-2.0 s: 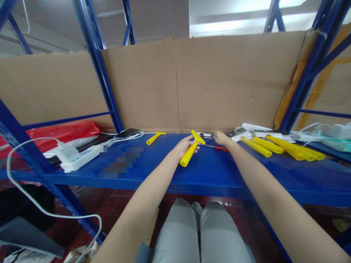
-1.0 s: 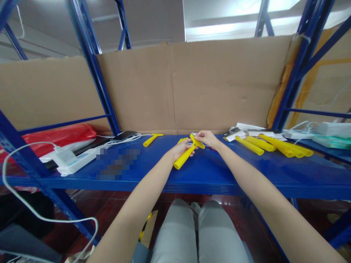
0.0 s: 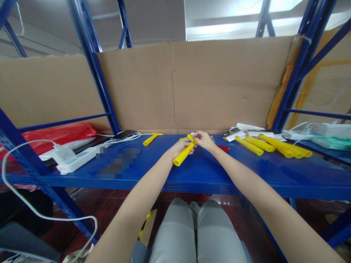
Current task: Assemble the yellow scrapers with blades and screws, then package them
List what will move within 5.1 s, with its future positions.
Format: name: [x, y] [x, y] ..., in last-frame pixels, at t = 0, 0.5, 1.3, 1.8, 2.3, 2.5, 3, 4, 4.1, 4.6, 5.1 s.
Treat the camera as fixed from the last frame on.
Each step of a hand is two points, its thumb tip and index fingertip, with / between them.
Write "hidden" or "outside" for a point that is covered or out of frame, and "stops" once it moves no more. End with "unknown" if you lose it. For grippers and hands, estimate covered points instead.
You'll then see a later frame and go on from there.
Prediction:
red-handled screwdriver: [220, 148] [220, 148] [220, 148] [220, 148] [220, 148] [220, 148] [213, 148] [212, 138] [214, 136] [213, 132] [212, 134]
left hand: [192, 144]/[195, 139] [191, 144]/[195, 138] [192, 143]/[192, 137] [190, 144]/[188, 137] [188, 143]/[183, 136] [188, 143]/[184, 136] [187, 143]/[183, 136] [188, 142]/[184, 135] [188, 143]/[183, 136] stops
right hand: [194, 138]/[193, 138] [194, 138]/[191, 138] [193, 138]/[189, 139] [194, 143]/[183, 138] [210, 142]/[206, 142] [215, 141]/[213, 142] [210, 146]/[212, 147] [212, 140]/[213, 141] [214, 137]/[215, 136] [213, 134]/[213, 132] [212, 136]/[212, 134]

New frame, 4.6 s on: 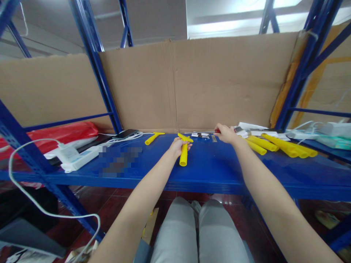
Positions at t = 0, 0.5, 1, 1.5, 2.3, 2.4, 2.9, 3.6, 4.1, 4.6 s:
yellow scraper: [185, 150] [184, 150] [184, 149] [180, 147] [174, 137] [174, 135] [172, 133] [170, 135] [168, 138] [168, 137]
red-handled screwdriver: [216, 131] [214, 133] [214, 132] [212, 132] [213, 132] [213, 132] [212, 134] [209, 140] [207, 142] [207, 143]
right hand: [215, 133]/[215, 131] [214, 135]/[214, 133] [214, 133]/[213, 132] [210, 132]/[211, 132] [211, 135]/[212, 135] [211, 135]/[211, 134] [209, 134]/[210, 133] [203, 141]/[209, 140] [201, 143]/[207, 141] [201, 143]/[207, 143]

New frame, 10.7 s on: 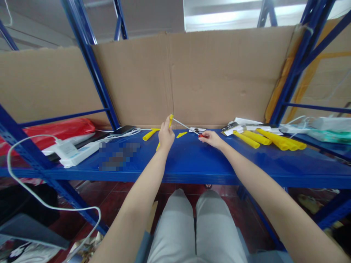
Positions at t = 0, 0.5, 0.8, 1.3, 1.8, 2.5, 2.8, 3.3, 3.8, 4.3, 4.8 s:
yellow scraper: [165, 132] [165, 132] [165, 132] [165, 132] [164, 133] [164, 133] [165, 133] [168, 134] [177, 139] stops
red-handled screwdriver: [199, 134] [199, 134] [198, 134] [198, 134] [199, 133] [199, 134] [200, 134] [217, 125] [219, 133] [214, 131] [207, 137]
left hand: [170, 125]/[170, 115] [170, 126]/[170, 115] [170, 126]/[170, 115] [170, 126]/[170, 115] [169, 127]/[171, 115] [169, 127]/[170, 115] [170, 127]/[171, 116] [174, 128]/[176, 119] [183, 137]/[189, 130] stops
right hand: [197, 139]/[201, 138] [198, 138]/[203, 138] [198, 138]/[202, 140] [198, 138]/[201, 139] [198, 138]/[201, 138] [199, 138]/[202, 139] [199, 138]/[203, 139] [216, 127]/[217, 130] [217, 136]/[219, 133] [213, 133]/[214, 129] [209, 140]/[207, 136]

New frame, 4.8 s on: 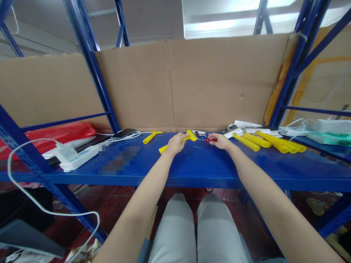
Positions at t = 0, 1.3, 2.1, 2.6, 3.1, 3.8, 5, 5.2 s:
yellow scraper: [178, 142] [178, 144] [190, 140] [196, 143] [191, 145] [185, 139] stops
left hand: [184, 141]/[190, 135] [185, 142]/[191, 138] [191, 142]/[192, 134] [196, 141]/[198, 143] [194, 139]/[194, 142] [185, 134]/[186, 137] stops
right hand: [209, 143]/[207, 139] [204, 142]/[205, 141] [202, 134]/[201, 137] [211, 130]/[211, 132] [208, 129]/[207, 131] [210, 133]/[206, 134] [201, 137]/[200, 134] [201, 137]/[199, 134]

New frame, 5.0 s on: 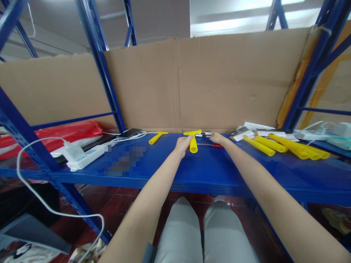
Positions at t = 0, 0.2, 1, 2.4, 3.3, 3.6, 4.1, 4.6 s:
yellow scraper: [193, 142] [193, 142] [193, 145] [191, 144] [190, 143] [184, 139] [174, 138] [183, 136]
black and white packaging card: [205, 134] [205, 134] [205, 124] [205, 135] [205, 132] [208, 128] [206, 130] [201, 137]
left hand: [193, 136]/[194, 139] [193, 136]/[194, 139] [194, 139]/[194, 142] [191, 139]/[193, 141] [191, 136]/[192, 138] [184, 134]/[185, 136] [173, 135]/[175, 135] [185, 134]/[187, 134]
right hand: [208, 139]/[207, 136] [209, 138]/[206, 136] [214, 122]/[212, 123] [210, 132]/[211, 132] [209, 128]/[211, 131] [211, 124]/[214, 129] [209, 125]/[213, 131] [203, 130]/[207, 135]

